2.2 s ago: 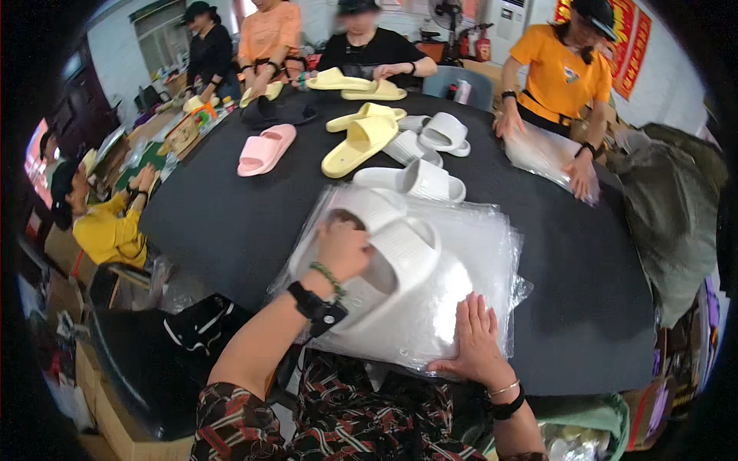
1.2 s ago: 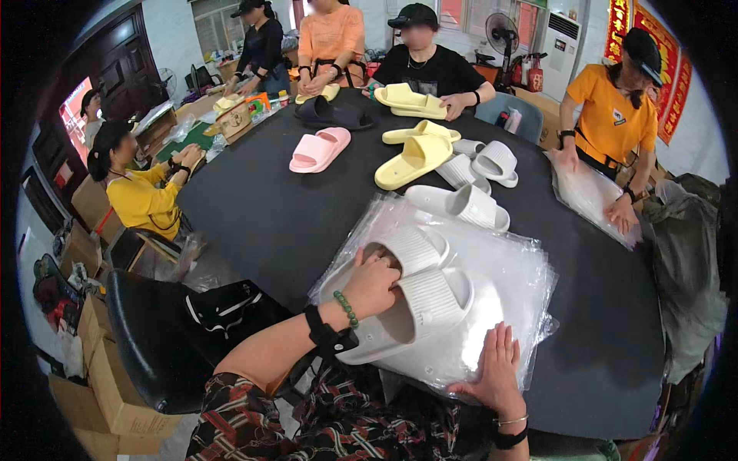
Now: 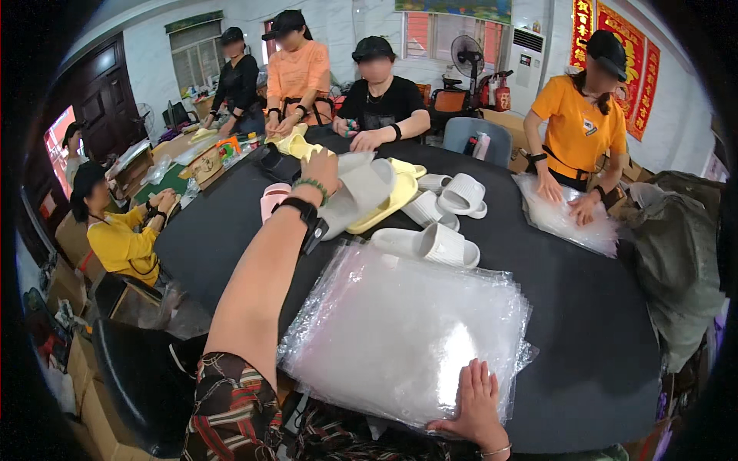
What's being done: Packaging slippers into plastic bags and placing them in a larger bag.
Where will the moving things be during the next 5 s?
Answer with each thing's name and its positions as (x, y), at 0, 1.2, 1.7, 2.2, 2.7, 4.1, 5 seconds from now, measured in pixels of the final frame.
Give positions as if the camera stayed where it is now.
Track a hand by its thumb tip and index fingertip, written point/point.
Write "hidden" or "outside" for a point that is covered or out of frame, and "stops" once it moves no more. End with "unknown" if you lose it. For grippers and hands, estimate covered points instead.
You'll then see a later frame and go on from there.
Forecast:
pair of light grey slippers: (355, 190) (397, 149) stops
pair of yellow slippers: hidden outside outside outside outside (594, 380) (436, 354)
clear plastic bag: hidden hidden hidden outside outside (582, 369) (423, 346)
left hand: (338, 184)/(333, 164) (401, 385)/(406, 349) unknown
right hand: (427, 429)/(471, 370) outside outside outside outside (665, 366)/(660, 354) (532, 320)/(520, 315)

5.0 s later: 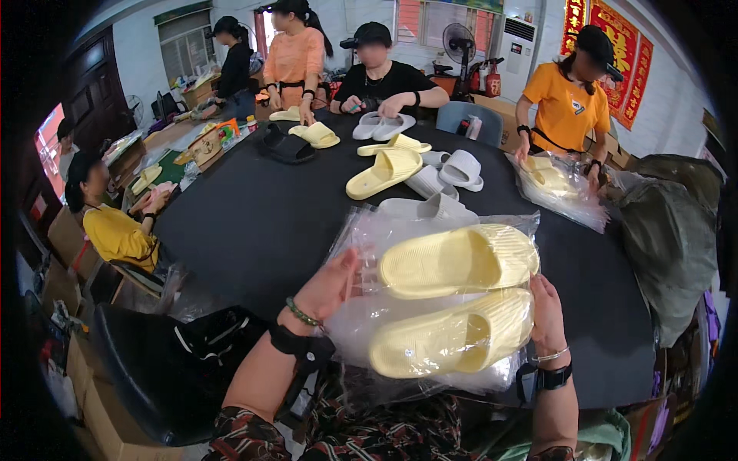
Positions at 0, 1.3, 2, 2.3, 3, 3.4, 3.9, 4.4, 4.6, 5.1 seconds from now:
pair of yellow slippers: (455, 297) (423, 297) stops
clear plastic bag: (436, 300) (418, 298) (418, 298) (421, 299) (422, 297) (421, 298) (424, 300) (415, 300) (415, 300) (419, 296)
left hand: (356, 245)/(372, 247) (316, 267)/(319, 257) (489, 370)/(503, 354) (480, 379)/(490, 367) (495, 383)/(504, 360) (484, 370)/(495, 358) (487, 391)/(496, 380) (301, 276)/(303, 266) (337, 281)/(347, 264) (333, 246)/(332, 252)
right hand: (531, 276)/(520, 272) (489, 348)/(517, 304) (493, 255)/(496, 259) (498, 248)/(500, 249) (502, 244)/(503, 245) (503, 241)/(502, 243) (516, 244)/(515, 236) (474, 371)/(490, 297) (476, 374)/(499, 296) (472, 383)/(493, 310)

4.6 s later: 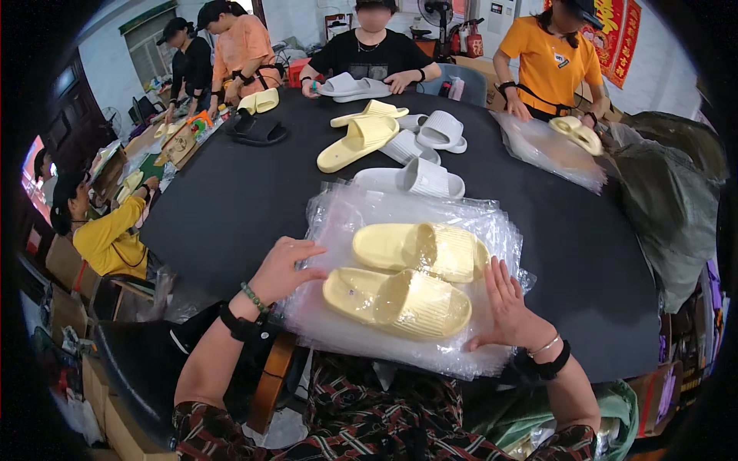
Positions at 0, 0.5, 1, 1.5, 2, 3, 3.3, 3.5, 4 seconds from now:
pair of yellow slippers: (407, 278) (407, 278) (410, 277) (406, 278) (293, 253) (429, 268) (349, 250) (297, 254) (346, 288)
left hand: (313, 265)/(322, 245) (301, 229)/(301, 236) (362, 295)/(390, 263) (401, 290)/(419, 274) (288, 253)/(296, 243) (430, 261)/(430, 255) (345, 240)/(343, 236) (286, 241)/(287, 237) (338, 287)/(341, 277)
right hand: (471, 353)/(491, 267) (468, 362)/(486, 282) unknown

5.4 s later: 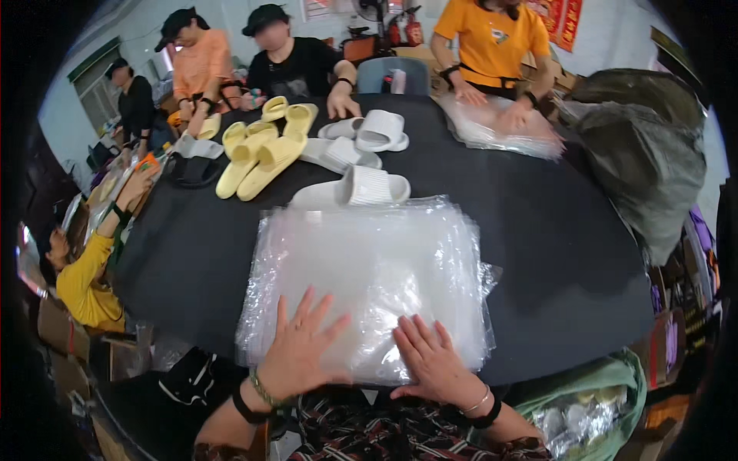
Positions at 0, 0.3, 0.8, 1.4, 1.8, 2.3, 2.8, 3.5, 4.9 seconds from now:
pair of yellow slippers: hidden hidden hidden hidden (588, 441) (597, 438) (609, 346) (384, 274) (381, 274)
clear plastic bag with white label: hidden hidden hidden hidden (582, 439) (607, 435) (636, 343) (366, 267) (357, 272)
left hand: (348, 363)/(345, 308) (349, 388)/(347, 332) (380, 386)/(371, 325) (369, 339)/(371, 309) (365, 337)/(366, 307) (367, 336)/(366, 304) (373, 365)/(379, 340) (262, 317)/(245, 285) (236, 242)/(235, 225)
right hand: (395, 394)/(405, 330) (395, 385)/(403, 319) (399, 371)/(414, 324) (608, 373)/(618, 367) (565, 438)/(584, 438) (633, 435)/(636, 426) (684, 301)/(687, 269) (442, 313)/(449, 288) (442, 313)/(455, 279)

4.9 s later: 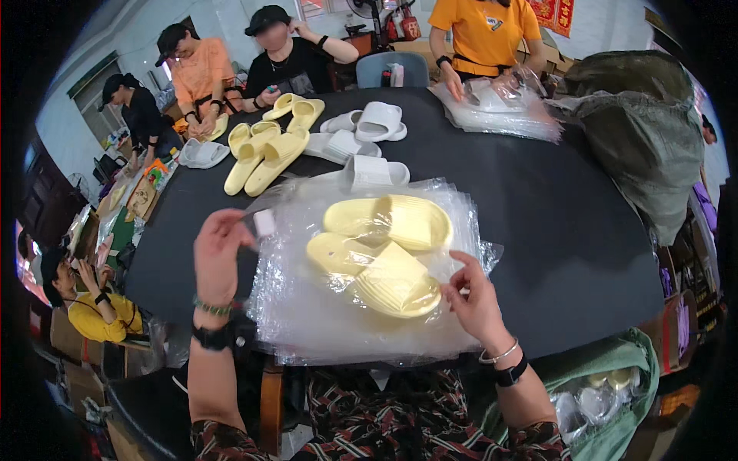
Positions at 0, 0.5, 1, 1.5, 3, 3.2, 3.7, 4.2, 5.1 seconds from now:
pair of yellow slippers: (381, 251) (368, 273) (372, 271) (379, 272) (285, 276) (278, 278) (248, 278) (222, 258) (278, 166)
clear plastic bag with white label: (357, 251) (360, 277) (363, 275) (362, 277) (363, 277) (378, 266) stops
left hand: (242, 228)/(240, 213) (247, 299)/(245, 279) (259, 281)/(268, 275) (338, 306)/(354, 253) (277, 279)/(284, 263) (269, 282)/(272, 268) (243, 279)/(245, 269) (221, 258)/(206, 271) (345, 266)/(336, 224)
right hand: (444, 290)/(453, 255) (456, 311)/(469, 259) (458, 307)/(460, 254) (439, 321)/(429, 235) (421, 335)/(425, 264) (413, 308)/(419, 237) (416, 314)/(419, 249) (418, 345)/(427, 282) (413, 345)/(422, 285)

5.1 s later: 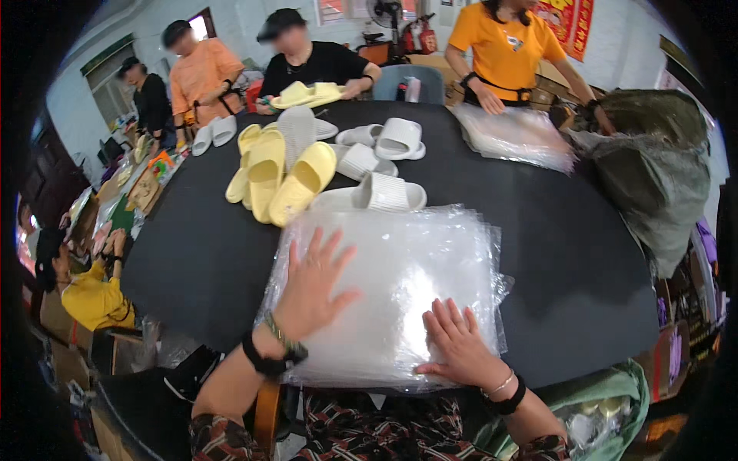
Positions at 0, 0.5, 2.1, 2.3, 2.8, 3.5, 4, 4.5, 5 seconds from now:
white slippers in clear bag: hidden hidden (580, 426) (582, 424) (591, 428) (659, 335) (516, 255) (420, 304) (416, 308)
left hand: (357, 291)/(350, 248) (374, 349)/(363, 311) unknown
right hand: (417, 372)/(431, 314) (412, 367)/(423, 307) (574, 423)/(560, 430) (581, 420)/(570, 420) (590, 433)/(588, 429) (643, 361)/(642, 338) (415, 323)/(388, 303) (384, 424)/(363, 404) (500, 318)/(508, 322)

